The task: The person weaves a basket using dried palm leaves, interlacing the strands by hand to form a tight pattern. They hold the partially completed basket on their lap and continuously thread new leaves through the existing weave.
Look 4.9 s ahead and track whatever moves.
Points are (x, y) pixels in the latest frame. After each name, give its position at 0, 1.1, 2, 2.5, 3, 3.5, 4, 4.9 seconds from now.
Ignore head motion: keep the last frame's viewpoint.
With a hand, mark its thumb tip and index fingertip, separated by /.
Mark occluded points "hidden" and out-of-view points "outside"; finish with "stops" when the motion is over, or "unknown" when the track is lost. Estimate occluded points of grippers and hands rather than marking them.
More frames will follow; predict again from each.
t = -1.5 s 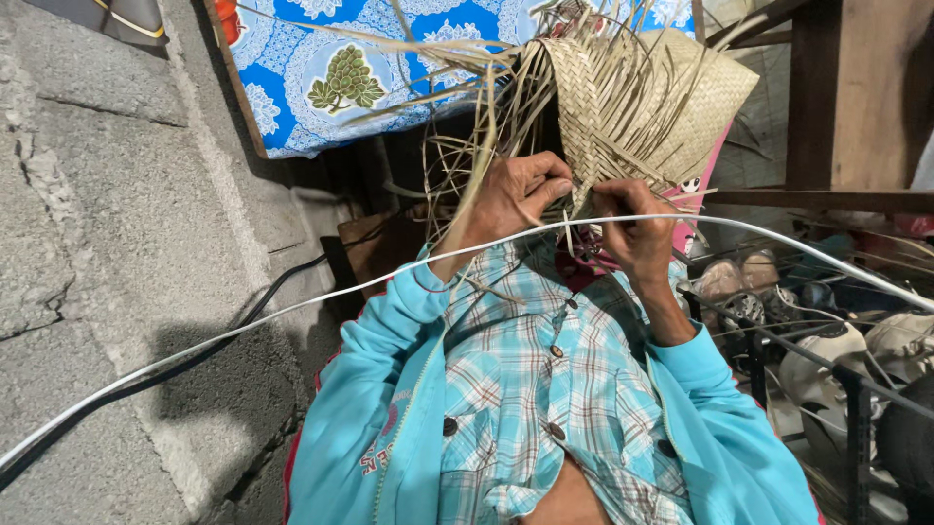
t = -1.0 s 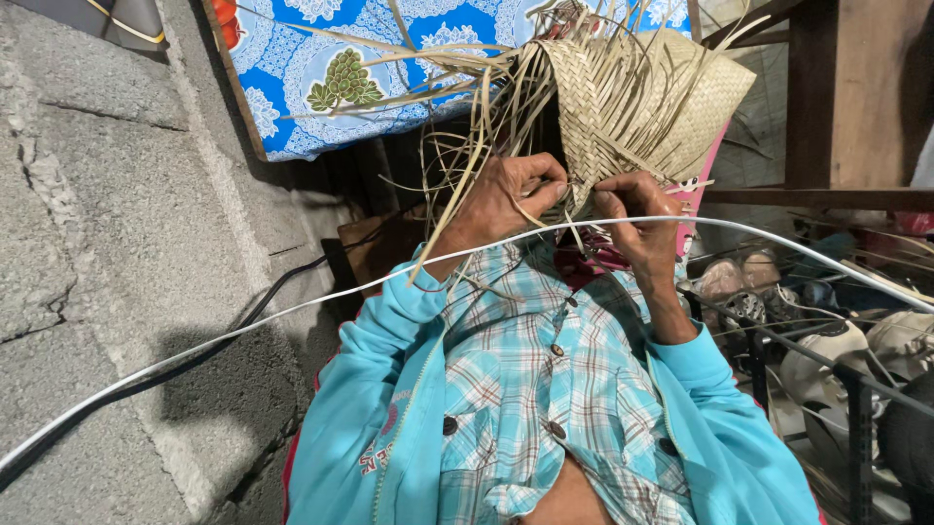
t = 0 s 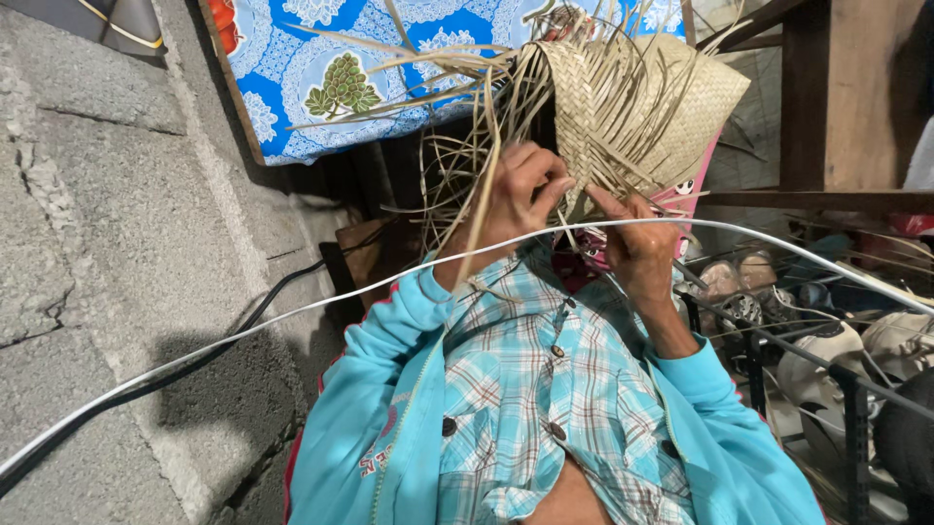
left hand: (569, 182)/(554, 169) (575, 191)/(567, 163) (581, 163)/(581, 171) (571, 161)/(582, 164) (585, 168)/(586, 155) (584, 181)/(587, 161) (564, 187)/(572, 156) (567, 162)/(560, 165)
right hand: (614, 228)/(594, 189) (767, 297)/(751, 263) (615, 221)/(604, 187) (602, 214)/(599, 183) (619, 220)/(609, 189) (616, 217)/(610, 195) (612, 221)/(609, 191) (605, 204)/(604, 193)

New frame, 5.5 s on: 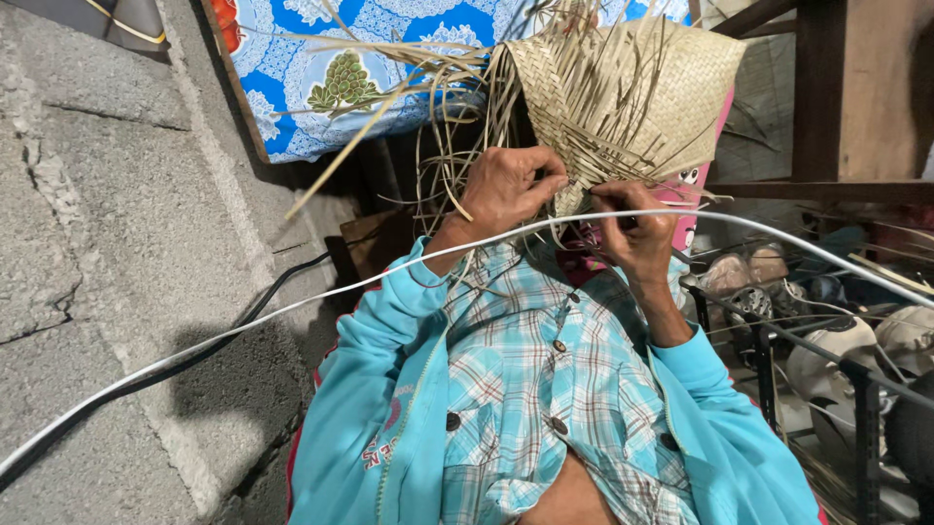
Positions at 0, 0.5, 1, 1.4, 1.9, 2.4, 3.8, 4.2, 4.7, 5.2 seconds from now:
left hand: (563, 181)/(557, 176) (575, 187)/(571, 177) (589, 186)/(576, 170) (562, 201)/(528, 150) (569, 206)/(562, 196) (580, 202)/(561, 170) (569, 214)/(559, 206) (585, 217)/(576, 211) (573, 201)/(568, 194) (568, 187)/(552, 164)
right hand: (600, 202)/(599, 191) (601, 199)/(600, 193) (604, 211)/(598, 187) (612, 232)/(591, 193) (661, 259)/(638, 222) (664, 259)/(640, 219) (671, 261)/(649, 223) (670, 258)/(650, 220) (674, 265)/(650, 227) (756, 242)/(757, 224)

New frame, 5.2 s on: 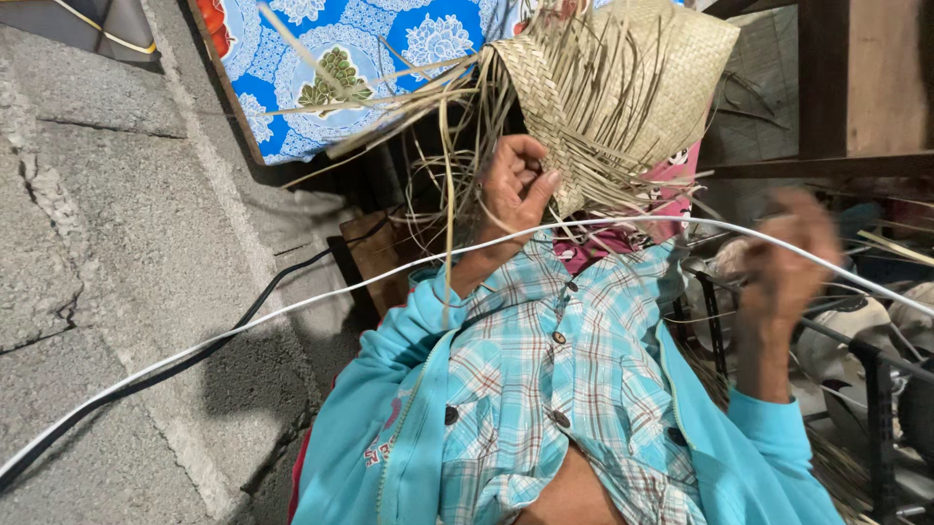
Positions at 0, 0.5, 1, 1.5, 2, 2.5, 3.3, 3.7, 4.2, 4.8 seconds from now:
partly woven palm-leaf basket: (614, 96) (623, 101) (622, 102) (622, 103) (617, 105) (616, 112) (610, 108) (617, 104) (623, 100) (635, 92)
left hand: (559, 175)/(542, 153) (569, 177)/(566, 167) (573, 176)/(568, 178) (575, 183)/(566, 185) (569, 174)/(561, 175) (571, 177)/(565, 178) (570, 184)/(564, 181) (550, 193)/(567, 178) (562, 216)/(560, 207) (551, 216)/(542, 208)
right hand: (756, 224)/(757, 205) (624, 224)/(601, 192) (617, 221)/(596, 184) (608, 231)/(589, 190) (608, 220)/(587, 181) (607, 223)/(590, 188) (591, 206)/(582, 191) (595, 195)/(597, 188) (596, 187)/(595, 177) (615, 173)/(617, 166)

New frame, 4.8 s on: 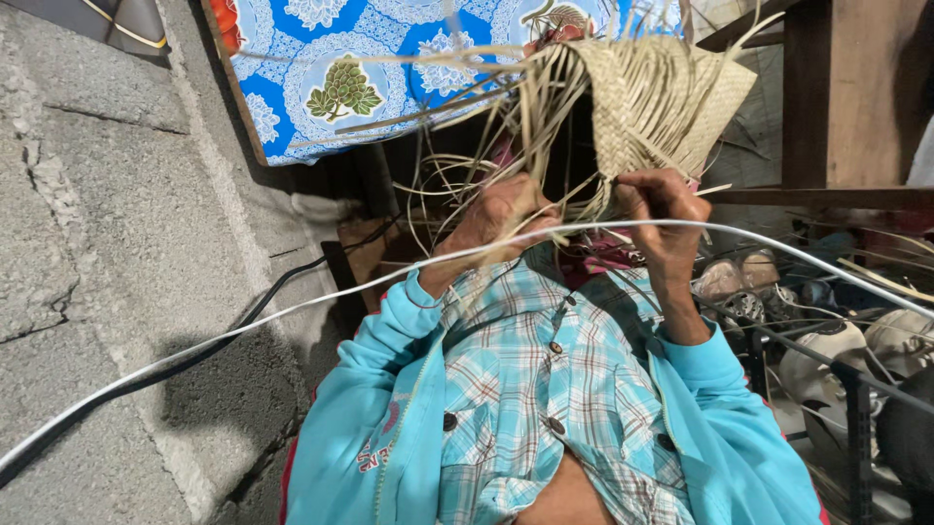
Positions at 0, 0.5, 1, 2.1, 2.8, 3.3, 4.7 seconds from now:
partly woven palm-leaf basket: (645, 111) (646, 108) (647, 102) (650, 106) (634, 118) (625, 130) (621, 126)
left hand: (560, 226)/(550, 218) (554, 277)/(546, 275) (595, 339)/(608, 338) (575, 182)/(579, 173) (578, 190)/(559, 184) (579, 207)/(580, 209) (572, 184)/(566, 200)
right hand: (622, 188)/(624, 180) (621, 186)/(620, 177) (619, 176)/(620, 170) (618, 183)/(623, 178) (608, 222)/(593, 190) (612, 246)/(587, 208) (810, 271)/(813, 249)

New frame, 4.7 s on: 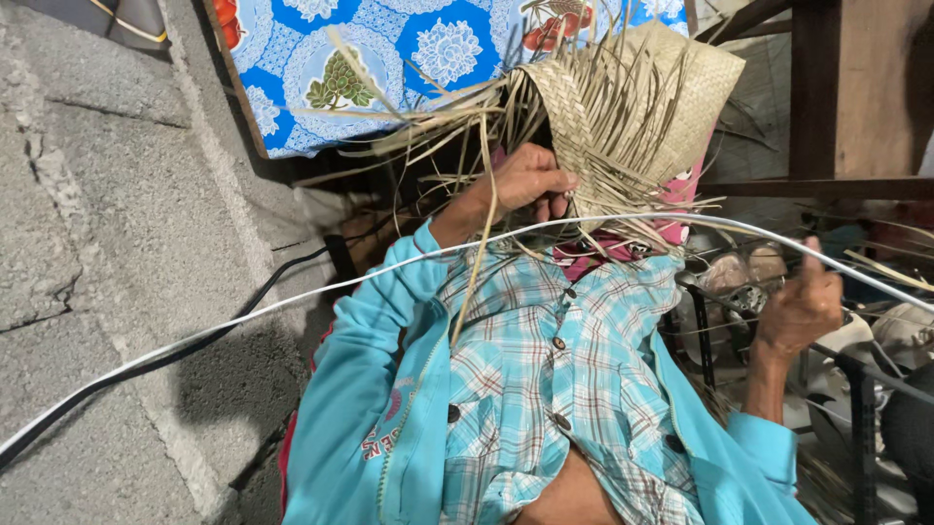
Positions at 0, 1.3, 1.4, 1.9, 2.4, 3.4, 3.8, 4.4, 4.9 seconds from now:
partly woven palm-leaf basket: (626, 117) (624, 104) (619, 97) (634, 110) stops
left hand: (576, 176)/(570, 192) (580, 175)/(565, 177) (566, 169)/(556, 167) (588, 194)/(581, 173) (578, 159)/(582, 159) (584, 173)/(590, 180) (582, 173)/(590, 178) (584, 177)/(590, 185) (594, 194)/(579, 172)
right hand: (817, 263)/(820, 241) (853, 264)/(874, 232) (868, 265)/(894, 231) (623, 210)/(629, 193) (638, 193)/(640, 188) (614, 206)/(611, 194) (614, 204)/(613, 195) (618, 217)/(617, 192) (610, 197)/(617, 189)

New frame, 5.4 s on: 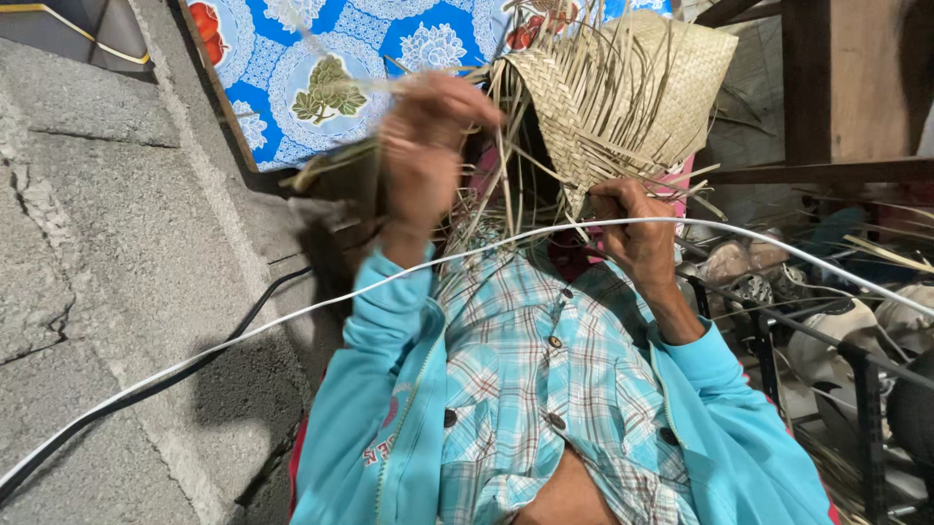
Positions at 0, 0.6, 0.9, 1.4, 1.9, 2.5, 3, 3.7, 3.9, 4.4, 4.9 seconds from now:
partly woven palm-leaf basket: (617, 106) (614, 105) (620, 101) (620, 100) (621, 99) (617, 102) (615, 104) (610, 99) (599, 89) stops
left hand: (459, 111)/(470, 117) (558, 191)/(557, 187) (560, 186)/(556, 177) (557, 182)/(552, 179) (557, 182)/(554, 179) (557, 179)/(548, 170) (569, 209)/(555, 194) (565, 161)/(558, 160) (548, 132)/(547, 126) (556, 155)/(546, 108) (551, 133)/(546, 124)
right hand: (596, 199)/(599, 192) (593, 194)/(593, 190) (597, 188)/(596, 188) (596, 190)/(597, 189) (594, 193)/(594, 189) (601, 217)/(586, 183) (608, 233)/(580, 190) (683, 277)/(663, 238) (696, 287)/(676, 252) (874, 314)/(848, 311) (764, 220)/(789, 164)

